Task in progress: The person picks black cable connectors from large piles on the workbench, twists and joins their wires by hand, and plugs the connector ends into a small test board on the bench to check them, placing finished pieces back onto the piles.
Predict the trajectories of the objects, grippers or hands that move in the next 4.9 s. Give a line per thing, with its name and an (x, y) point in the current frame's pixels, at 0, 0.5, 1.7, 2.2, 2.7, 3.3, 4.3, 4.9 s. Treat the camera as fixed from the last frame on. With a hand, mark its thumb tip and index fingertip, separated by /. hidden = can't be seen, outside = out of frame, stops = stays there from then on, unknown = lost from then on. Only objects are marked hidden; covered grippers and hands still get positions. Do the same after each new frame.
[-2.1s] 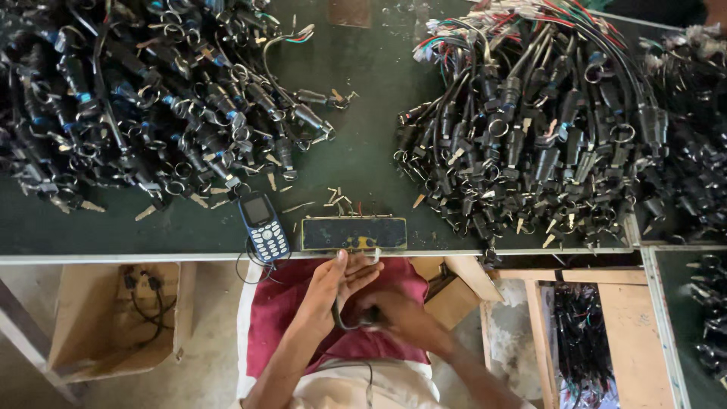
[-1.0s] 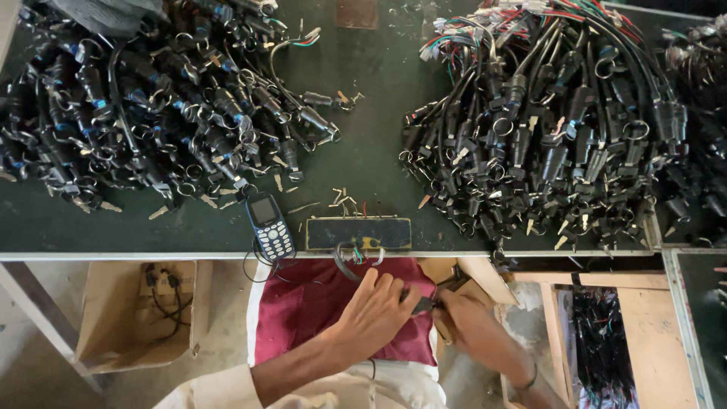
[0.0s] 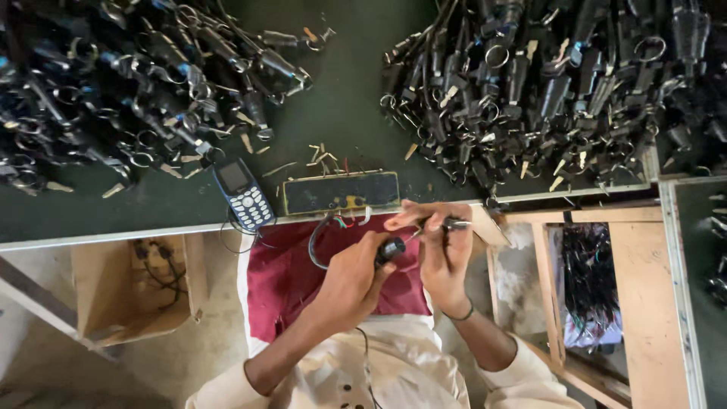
black ignition switch with cable: (387, 250) (382, 239) (269, 72) stops
black ignition switch with cable: hidden hidden hidden hidden hidden (341, 226) (352, 256) (348, 250)
keys on a ring: (448, 225) (421, 217) (295, 92) stops
left hand: (393, 267)/(388, 242) (382, 257)/(380, 228) (262, 126)/(263, 77) (356, 244)/(368, 221) (364, 270)/(366, 222) (346, 216)/(366, 222) (363, 240)/(376, 247) (364, 241)/(377, 246)
right hand: (440, 220)/(435, 215) (411, 217)/(408, 209) outside/(709, 84) outside unknown

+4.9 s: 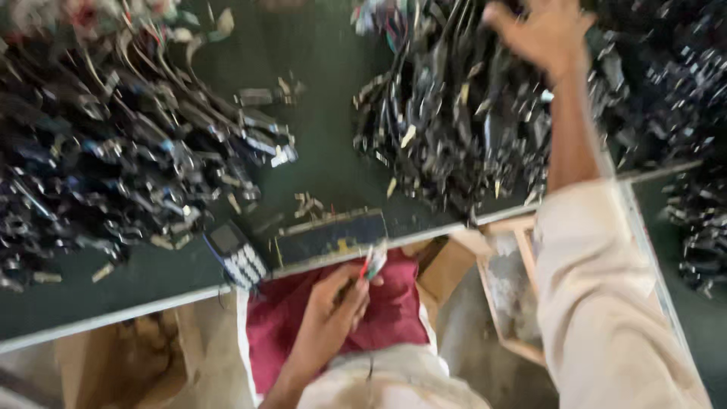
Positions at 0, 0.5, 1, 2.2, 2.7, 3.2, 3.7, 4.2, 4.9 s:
black ignition switch with cable: (352, 293) (345, 293) (357, 291) (351, 293) (357, 300) (332, 298) (352, 318) stops
left hand: (366, 283)/(379, 285) (352, 277)/(366, 276) (360, 272)/(369, 276) (348, 274)/(366, 277) (362, 290)/(373, 277) (329, 269)/(336, 265) (355, 280)/(357, 286) (346, 275)/(346, 275) (346, 271)/(339, 267)
right hand: (488, 21)/outside (446, 220)/(406, 189) (392, 251)/(384, 254) (380, 264)/(378, 261) (370, 241)/(367, 245) (373, 240)/(367, 246) (380, 266)/(374, 273) (370, 265)/(367, 275) (360, 260)/(360, 272)

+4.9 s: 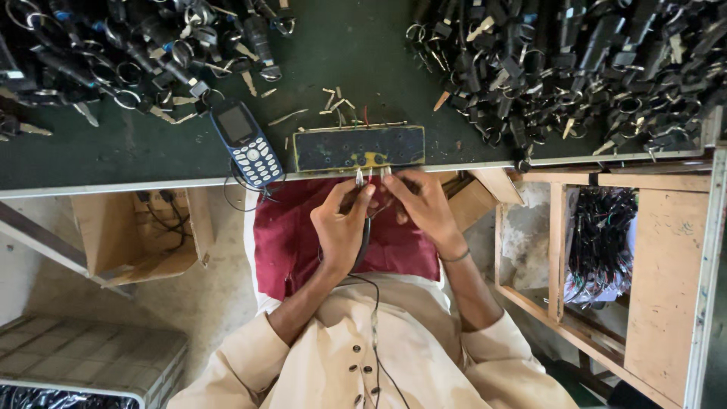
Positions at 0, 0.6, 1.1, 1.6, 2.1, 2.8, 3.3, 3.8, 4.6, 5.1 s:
black ignition switch with cable: (365, 236) (366, 235) (365, 237) (360, 237) (355, 235) (358, 239) (356, 219) (363, 223) (435, 246) (449, 233)
keys on a ring: hidden hidden hidden hidden hidden hidden hidden hidden (471, 251) (473, 232)
left hand: (370, 189)/(363, 182) (370, 188)/(363, 182) (368, 188)/(364, 184) (359, 185)/(358, 193) (346, 178)/(342, 185) (368, 209)/(373, 231) (357, 179)/(375, 181) (357, 177)/(377, 176) (365, 226)/(364, 226) (429, 243)/(430, 228)
right hand: (388, 179)/(384, 193) (390, 184)/(384, 198) (387, 174)/(381, 192) (375, 183)/(371, 184) (375, 184)/(371, 184) (370, 181)/(367, 186) (360, 218)/(354, 212) (395, 213)/(384, 209) (462, 260)/(460, 254) (467, 242)/(467, 232)

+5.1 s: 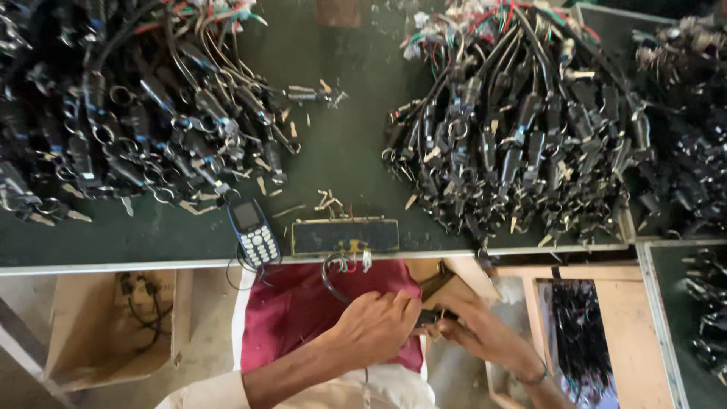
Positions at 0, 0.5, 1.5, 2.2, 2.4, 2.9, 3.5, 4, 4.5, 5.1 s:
black ignition switch with cable: (425, 317) (382, 288) (386, 287) (379, 276) (371, 277) (391, 292) (425, 367) hidden hidden hidden
keys on a ring: (448, 317) (628, 256) (427, 256) (426, 267) (418, 269) (428, 294) (468, 354) hidden hidden hidden
left hand: (407, 326)/(406, 311) (387, 301)/(385, 274) (388, 302)/(382, 273) (380, 292)/(379, 263) (369, 296)/(367, 266) (380, 314)/(390, 281) (422, 377)/(437, 360) (258, 168)/(262, 121) (365, 308)/(375, 272) (364, 258)/(374, 261)
right hand: (443, 327)/(443, 318) (586, 259)/(579, 241) (420, 262)/(423, 248) (420, 271)/(415, 259) (421, 280)/(410, 269) (452, 305)/(435, 284) (480, 348)/(469, 348) (534, 261)/(528, 260) (551, 59)/(554, 60) (364, 325)/(355, 306)

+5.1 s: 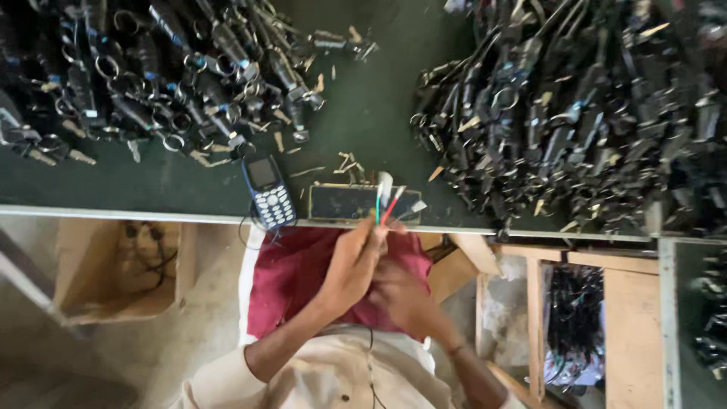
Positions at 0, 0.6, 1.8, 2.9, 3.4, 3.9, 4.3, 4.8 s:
black ignition switch with cable: (377, 252) (377, 282) (380, 272) (382, 284) (378, 288) (366, 294) stops
left hand: (384, 227)/(393, 231) (388, 263)/(392, 270) (385, 260)/(390, 266) (387, 271)/(389, 270) (386, 270)/(388, 273) (371, 249)/(366, 260) (371, 246)/(363, 255) (372, 244)/(367, 243)
right hand: (373, 292)/(367, 273) (419, 265)/(418, 257) (403, 249)/(389, 243) (396, 259)/(390, 251) (401, 260)/(398, 262) (410, 267)/(398, 253) (412, 260)/(397, 266) (381, 240)/(381, 261)

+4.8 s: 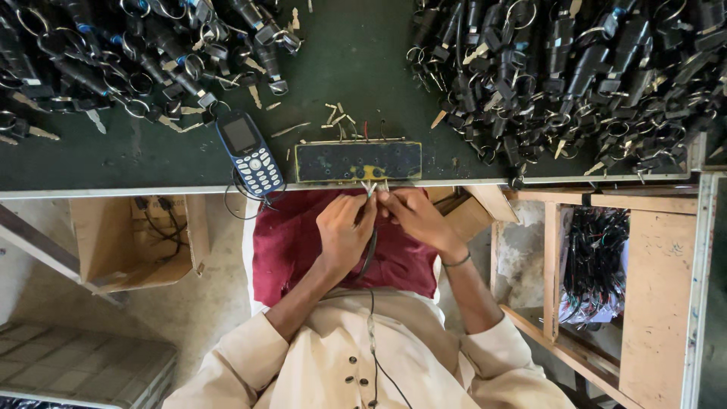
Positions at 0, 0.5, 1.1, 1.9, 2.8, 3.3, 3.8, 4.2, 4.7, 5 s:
black ignition switch with cable: (370, 250) (366, 246) (365, 246) (361, 244) (388, 237) (428, 220) (431, 233) (421, 217) (426, 215) (414, 220)
keys on a ring: hidden hidden hidden hidden hidden (444, 223) (465, 222) (456, 190) (480, 183) (443, 181)
left hand: (373, 199)/(368, 199) (355, 196)/(353, 196) (356, 197)/(353, 201) (347, 187)/(344, 204) (355, 171)/(375, 183) (406, 239)/(428, 201) (430, 248)/(424, 228) (426, 234)/(424, 209) (427, 234)/(426, 208) (412, 237)/(411, 211)
right hand: (384, 194)/(386, 216) (374, 196)/(366, 206) (374, 192)/(365, 197) (373, 192)/(368, 197) (403, 233)/(394, 216) (426, 225)/(425, 207) (482, 235)/(469, 218) (451, 201)/(456, 171) (468, 190)/(475, 171) (437, 194)/(436, 174)

